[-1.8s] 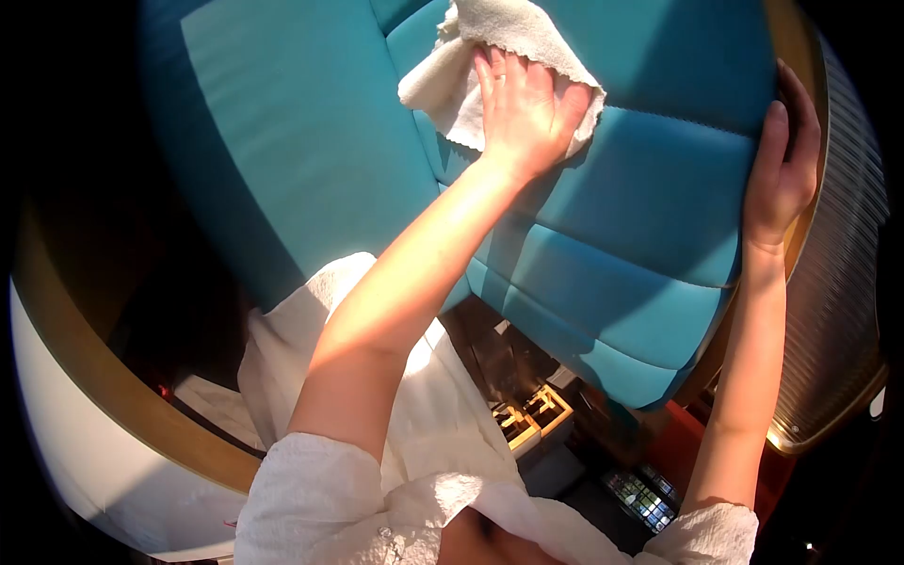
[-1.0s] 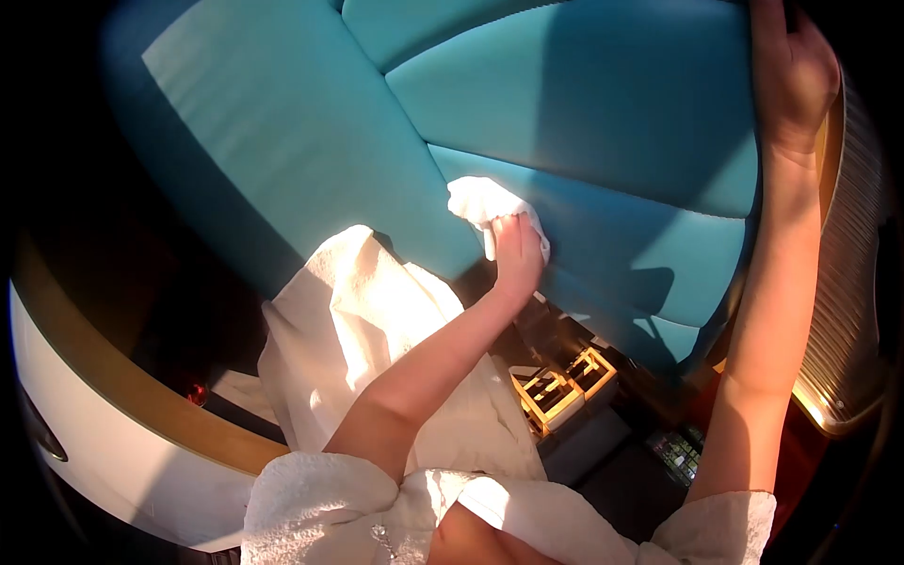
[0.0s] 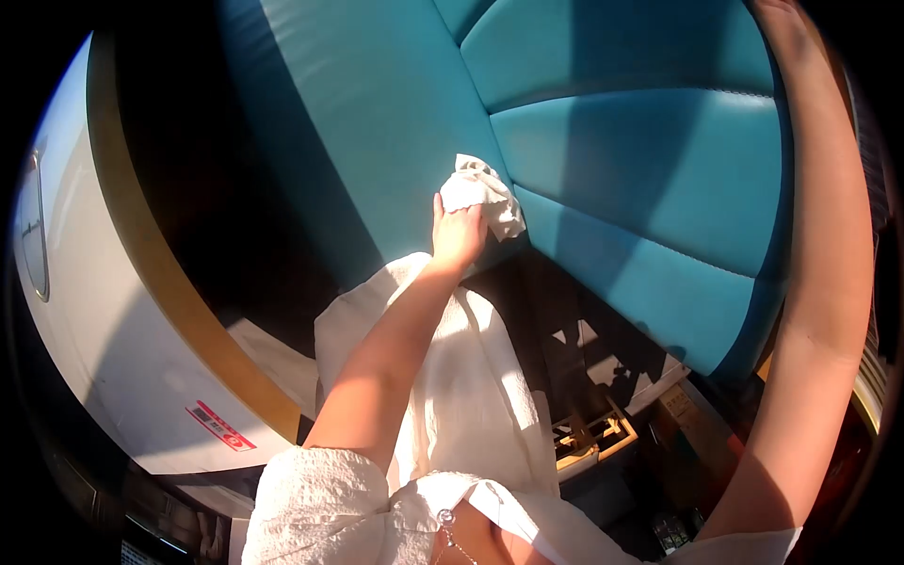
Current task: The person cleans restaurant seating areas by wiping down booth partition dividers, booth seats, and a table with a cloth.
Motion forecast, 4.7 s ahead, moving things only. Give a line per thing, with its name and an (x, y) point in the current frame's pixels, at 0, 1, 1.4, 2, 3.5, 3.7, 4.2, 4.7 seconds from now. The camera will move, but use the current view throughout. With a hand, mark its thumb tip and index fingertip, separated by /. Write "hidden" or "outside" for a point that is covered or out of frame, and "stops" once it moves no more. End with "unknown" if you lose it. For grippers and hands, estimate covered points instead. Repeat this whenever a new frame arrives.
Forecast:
white cleaning cloth: (482, 195) (465, 182) (391, 261) (417, 283) (515, 255) (500, 254) (313, 211) (347, 59)
left hand: (480, 220)/(469, 208) (170, 220)/(129, 202) (171, 219)/(134, 200) (172, 197)/(133, 180) (172, 209)/(144, 197) (170, 210)/(145, 201) (172, 216)/(148, 204) (170, 222)/(147, 205)

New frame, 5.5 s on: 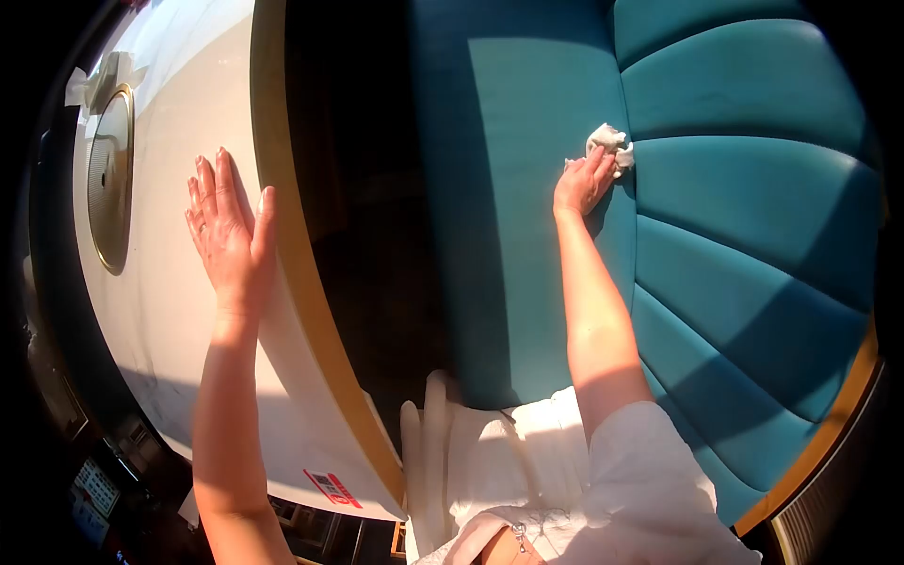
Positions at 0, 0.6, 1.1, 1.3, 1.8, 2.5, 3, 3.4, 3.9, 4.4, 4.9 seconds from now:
white cleaning cloth: (609, 150) (609, 98) (538, 50) (574, 42) (443, 231) (595, 100) (455, 273) (495, 409) (558, 361) (587, 271) (490, 410)
left hand: (267, 193)/(222, 152) (265, 194)/(225, 146) (269, 194)/(222, 149) (267, 193)/(226, 148) (268, 193)/(227, 152) (258, 194)/(219, 159) (262, 201)/(222, 168) (262, 198)/(213, 162) (265, 196)/(228, 156) (271, 161)/(221, 131) (278, 184)/(228, 151)
right hand: (574, 155)/(595, 145) (589, 109)/(600, 90) (552, 75)/(553, 49) (556, 50)/(561, 31) (445, 262)/(429, 255) (605, 111)/(602, 96) (467, 296)/(454, 294) (496, 422)/(488, 421) (560, 366)/(556, 360) (604, 291)/(603, 275) (495, 401)/(503, 395)

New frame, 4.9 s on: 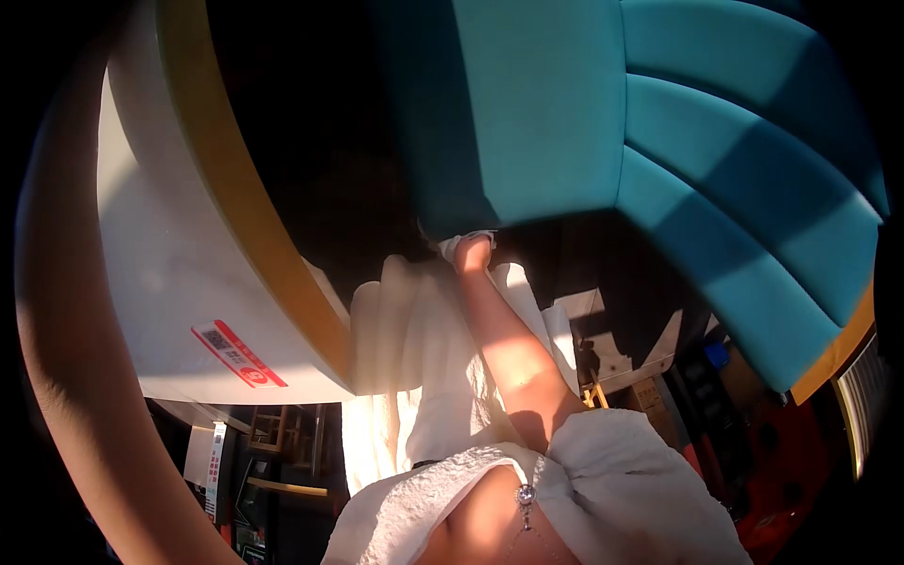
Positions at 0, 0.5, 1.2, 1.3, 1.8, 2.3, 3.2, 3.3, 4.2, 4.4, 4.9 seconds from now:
white cleaning cloth: (463, 246) (502, 177) (366, 227) (399, 135) outside hidden hidden hidden hidden hidden hidden
right hand: (468, 231)/(477, 225) (484, 200)/(489, 185) (381, 198)/(370, 184) (431, 124)/(421, 106) outside unknown

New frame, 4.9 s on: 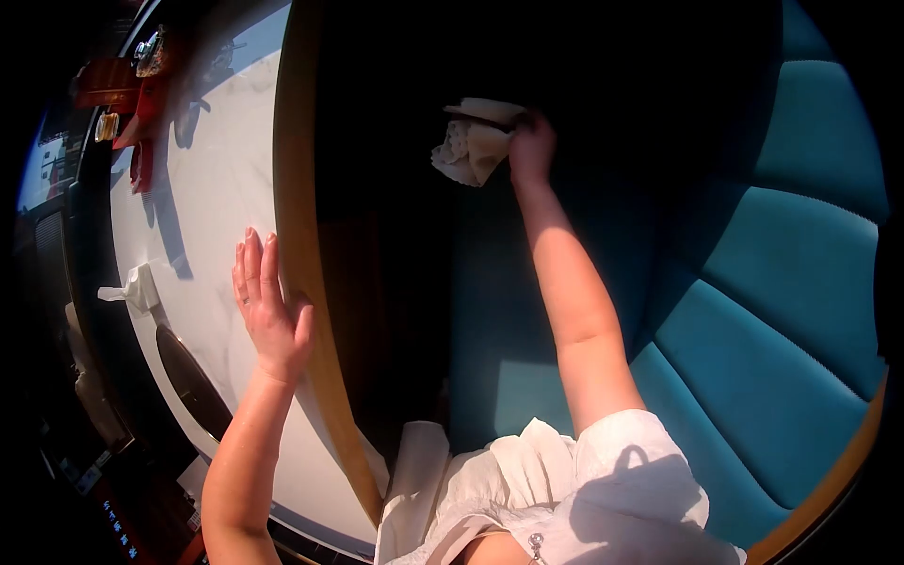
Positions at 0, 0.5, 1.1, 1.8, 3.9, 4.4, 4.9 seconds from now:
white cleaning cloth: (475, 141) hidden hidden (447, 374) (552, 548) (501, 549) (532, 465)
left hand: (294, 301)/(271, 235) (295, 303)/(275, 234) (294, 302)/(273, 232) (302, 335)/(258, 309) outside outside outside
right hand: (521, 121)/(523, 100) (562, 70)/(575, 50) (527, 27)/(531, 19) (457, 398)/(439, 384) (544, 546)/(552, 543) (506, 553)/(508, 546) (523, 468)/(530, 459)

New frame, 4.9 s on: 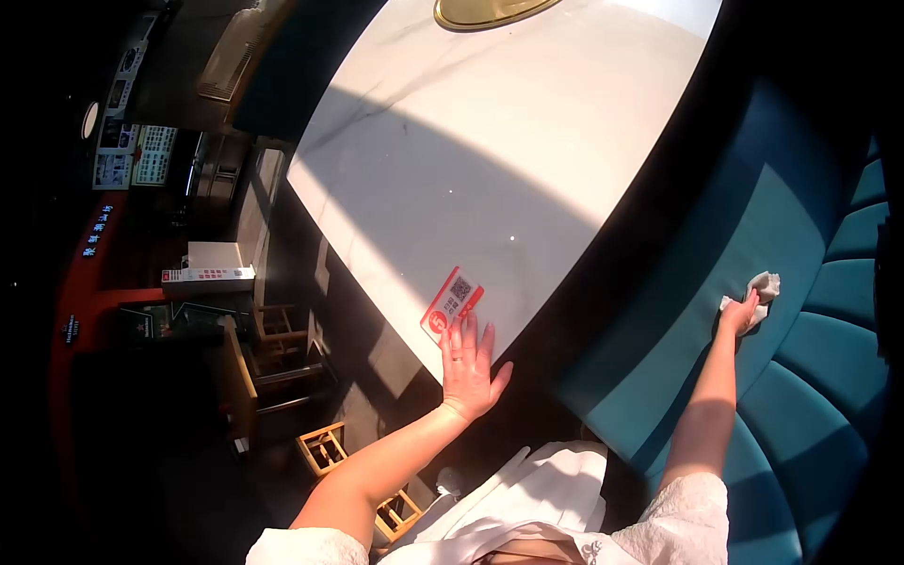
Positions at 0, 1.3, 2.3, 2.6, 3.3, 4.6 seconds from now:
white cleaning cloth: (754, 298) (365, 288) (667, 58) (426, 65) (504, 85) (287, 104)
left hand: (508, 366)/(488, 325) (315, 378)/(318, 370) (325, 323)/(332, 325) (335, 320)/(342, 323) (326, 322)/(334, 326) (293, 243)/(300, 246)
right hand: (740, 303)/(754, 287) (365, 312)/(347, 290) (650, 66)/(664, 47) (430, 76)/(428, 57) (485, 67)/(495, 61) (295, 88)/(295, 83)

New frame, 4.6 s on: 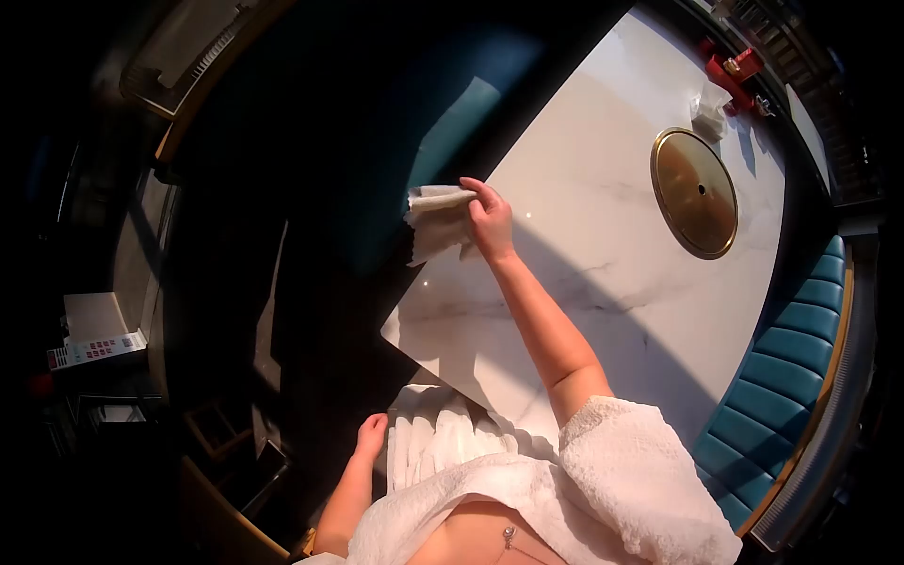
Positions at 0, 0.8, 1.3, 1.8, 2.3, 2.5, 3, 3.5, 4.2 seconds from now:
white cleaning cloth: (439, 220) (365, 349) (366, 321) (211, 348) (155, 204) (150, 152) (169, 145) (226, 98) (163, 74)
left hand: (386, 416)/(386, 415) (400, 402)/(400, 399) (357, 409)/(358, 406) (190, 350)/(196, 342) (142, 214)/(147, 210) (153, 164)/(154, 163) (175, 220)/(179, 216) (158, 181)/(163, 178) (170, 137)/(176, 125)
right hand: (475, 201)/(464, 183) (369, 356)/(352, 343) (361, 330)/(361, 321) (202, 322)/(214, 323) (151, 164)/(151, 160) (141, 145)/(138, 138) (162, 165)/(157, 152) (222, 85)/(232, 75) (152, 87)/(167, 76)

